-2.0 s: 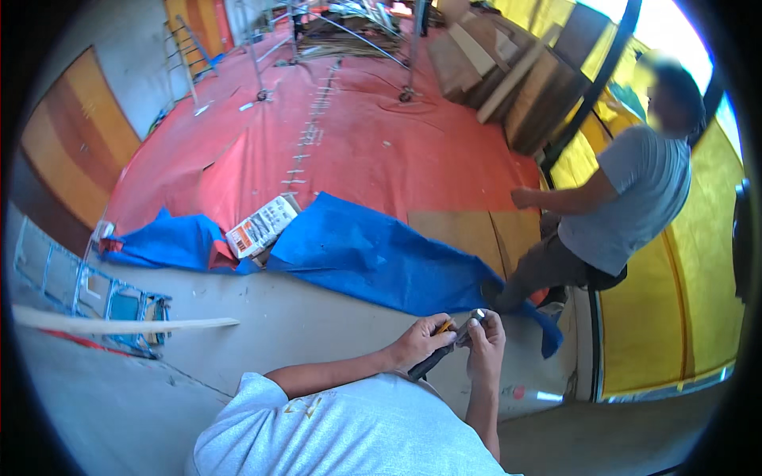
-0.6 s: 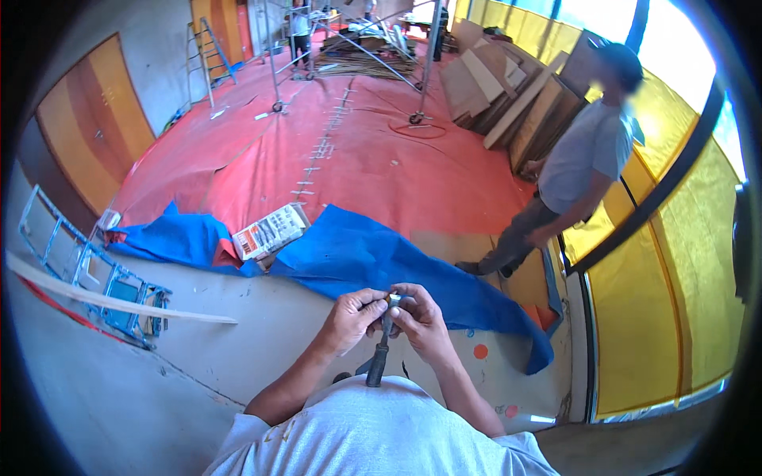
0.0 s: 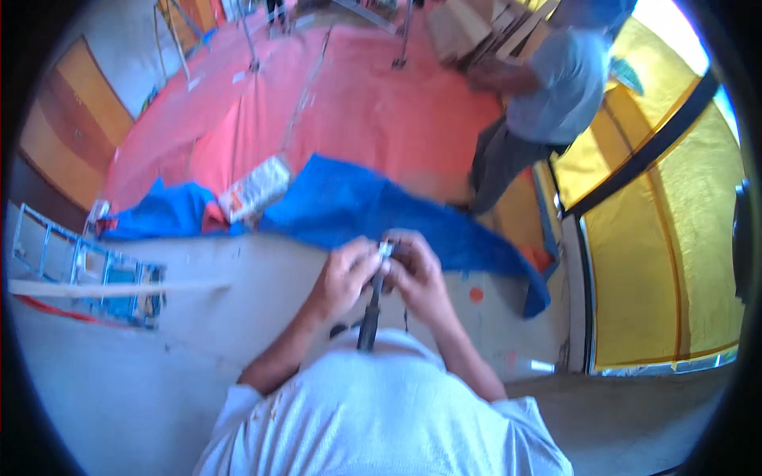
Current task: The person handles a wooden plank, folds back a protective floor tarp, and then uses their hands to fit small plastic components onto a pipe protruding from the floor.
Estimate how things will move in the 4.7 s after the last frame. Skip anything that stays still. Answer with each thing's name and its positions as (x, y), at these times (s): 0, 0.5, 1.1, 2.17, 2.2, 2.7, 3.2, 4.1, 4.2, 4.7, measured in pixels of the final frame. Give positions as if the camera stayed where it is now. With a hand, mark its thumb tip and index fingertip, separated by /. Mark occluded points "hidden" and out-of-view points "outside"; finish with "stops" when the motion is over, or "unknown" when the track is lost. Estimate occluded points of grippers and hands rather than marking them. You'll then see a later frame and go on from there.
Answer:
short yellow pencil: (373, 239) (381, 243) (376, 246) (374, 242) (373, 242) (374, 250) (374, 247) (358, 247) (363, 246) (384, 237)
left hand: (378, 252)/(380, 265) (372, 252)/(383, 256) (370, 255)/(377, 263) (369, 252)/(375, 257) (369, 253)/(375, 258) (369, 258)/(370, 267) (367, 260)/(371, 264) (360, 251)/(371, 246) (360, 247)/(371, 244) (378, 246)/(382, 252)
right hand: (382, 260)/(386, 236) (380, 262)/(380, 233) (378, 261)/(374, 242) (376, 260)/(373, 236) (376, 260)/(373, 236) (376, 266)/(373, 245) (378, 262)/(374, 242) (384, 256)/(379, 235) stops

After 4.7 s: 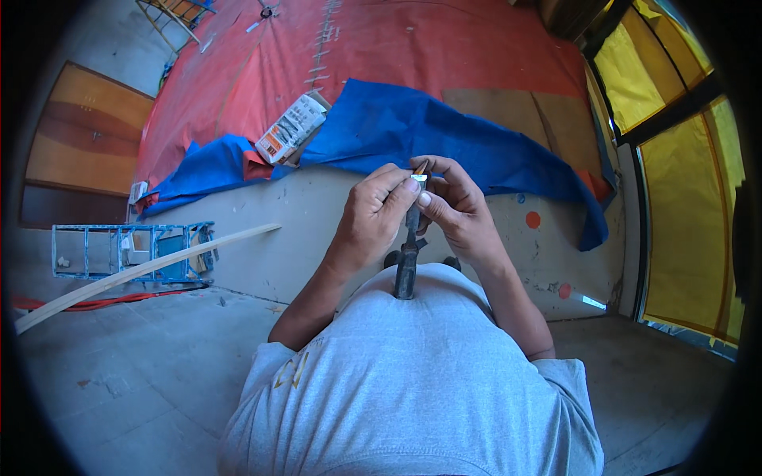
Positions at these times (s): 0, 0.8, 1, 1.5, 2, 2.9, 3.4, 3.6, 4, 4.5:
short yellow pencil: (420, 169) (419, 169) (418, 169) (423, 175) (416, 170) (411, 176) (409, 180) (410, 176) (412, 176) (422, 169)
left hand: (413, 180)/(420, 186) (411, 183)/(412, 196) (409, 181)/(417, 188) (414, 183)/(417, 191) (409, 179)/(414, 184) (413, 189)/(411, 200) (406, 184)/(419, 173) (408, 181)/(420, 173) (410, 180)/(425, 177) (414, 182)/(426, 183)

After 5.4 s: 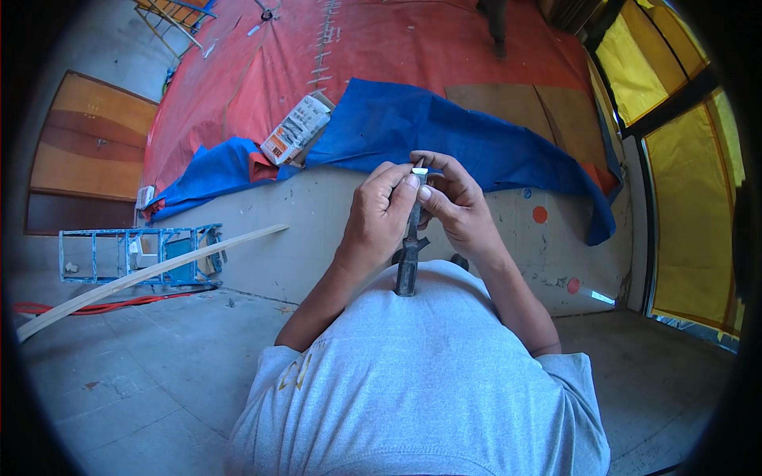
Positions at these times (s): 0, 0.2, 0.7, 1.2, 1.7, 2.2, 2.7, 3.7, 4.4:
black-handled chisel: (412, 232) (413, 234) (415, 241) (415, 242) (414, 247) (417, 254) (421, 242) (419, 239) (414, 244)
short yellow pencil: (419, 164) (421, 165) (423, 175) (422, 175) (422, 176) (426, 187) (427, 181) (428, 169) (421, 177)
left hand: (413, 175)/(420, 181) (414, 177)/(421, 179) (415, 185)/(421, 191) (413, 191)/(416, 204) (416, 186)/(426, 190) (417, 195)/(421, 206) (412, 200)/(414, 205) (424, 179)/(438, 180) (418, 186)/(426, 196)
right hand: (421, 183)/(414, 160) (421, 186)/(416, 156) (424, 192)/(415, 168) (422, 196)/(412, 178) (421, 198)/(415, 168) (425, 204)/(416, 184) (428, 196)/(419, 175) (430, 191)/(425, 158) (424, 195)/(414, 175)

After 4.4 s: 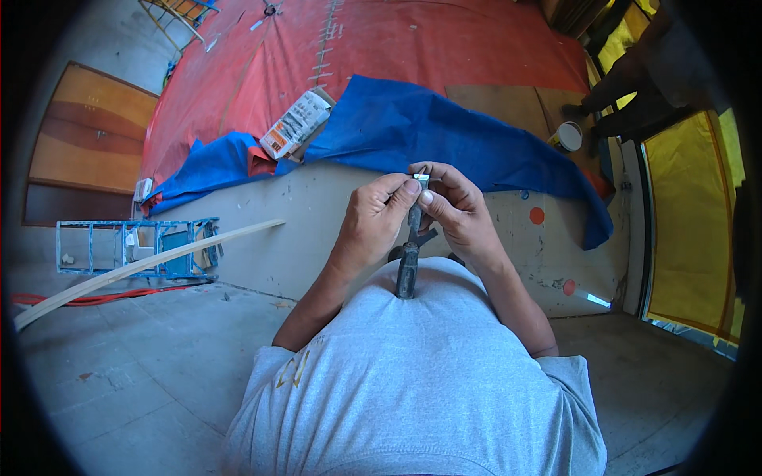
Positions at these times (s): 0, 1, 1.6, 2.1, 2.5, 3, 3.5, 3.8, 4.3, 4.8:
short yellow pencil: (420, 170) (427, 169) (421, 161) (412, 164) (406, 165) (425, 158) (424, 156) (423, 155) (430, 159) (424, 155)
left hand: (417, 180)/(425, 190) (417, 178)/(424, 190) (416, 173)/(418, 181) (420, 172)/(419, 188) (405, 164)/(419, 166) (419, 167)/(432, 165) (419, 175)/(417, 187) (416, 164)/(422, 168) (421, 167)/(424, 175) (417, 162)/(425, 167)
right hand: (423, 189)/(413, 169) (425, 189)/(419, 161) (424, 181)/(419, 152) (427, 181)/(420, 159) (431, 178)/(426, 151) (427, 176)/(421, 150) (427, 179)/(418, 162) (424, 175)/(420, 145) (430, 177)/(426, 150) (427, 175)/(425, 143)

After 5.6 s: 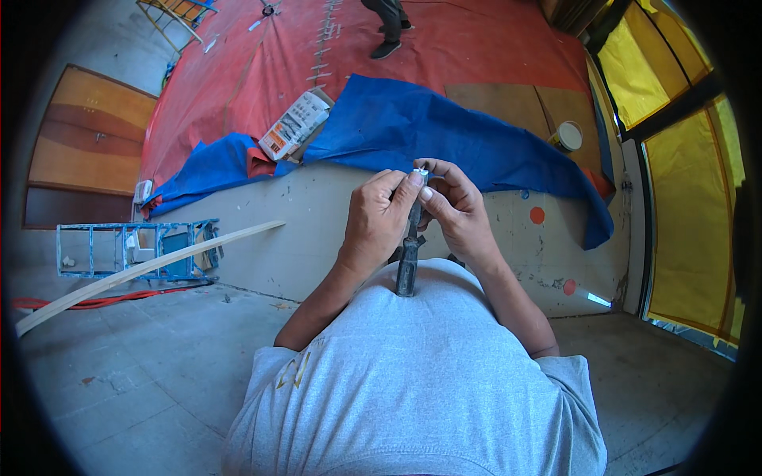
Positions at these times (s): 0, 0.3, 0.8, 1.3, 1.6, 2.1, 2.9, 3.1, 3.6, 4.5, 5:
black-handled chisel: (412, 233) (412, 230) (418, 230) (419, 228) (418, 231) (415, 231) (417, 227) (415, 212) (423, 219) (412, 258) (386, 258)
short yellow pencil: hidden hidden (416, 168) (431, 159) (431, 163) (428, 163) (429, 158) (427, 142) hidden hidden hidden
left hand: (417, 173)/(411, 192) (412, 174)/(417, 183) (412, 173)/(427, 171) (424, 172)/(438, 169) (425, 175)/(433, 184) (421, 173)/(432, 179) (420, 170)/(424, 174) (417, 158)/(420, 166) (418, 170)/(416, 183) (389, 204)/(393, 211) (361, 209)/(369, 202)
right hand: (422, 185)/(417, 164) (424, 182)/(420, 158) (433, 183)/(431, 149) (432, 183)/(429, 147) (434, 185)/(427, 154) (428, 185)/(422, 153) (427, 178)/(425, 146) (426, 169)/(422, 137) (425, 177)/(419, 155) (401, 208)/(391, 186) (372, 216)/(358, 192)

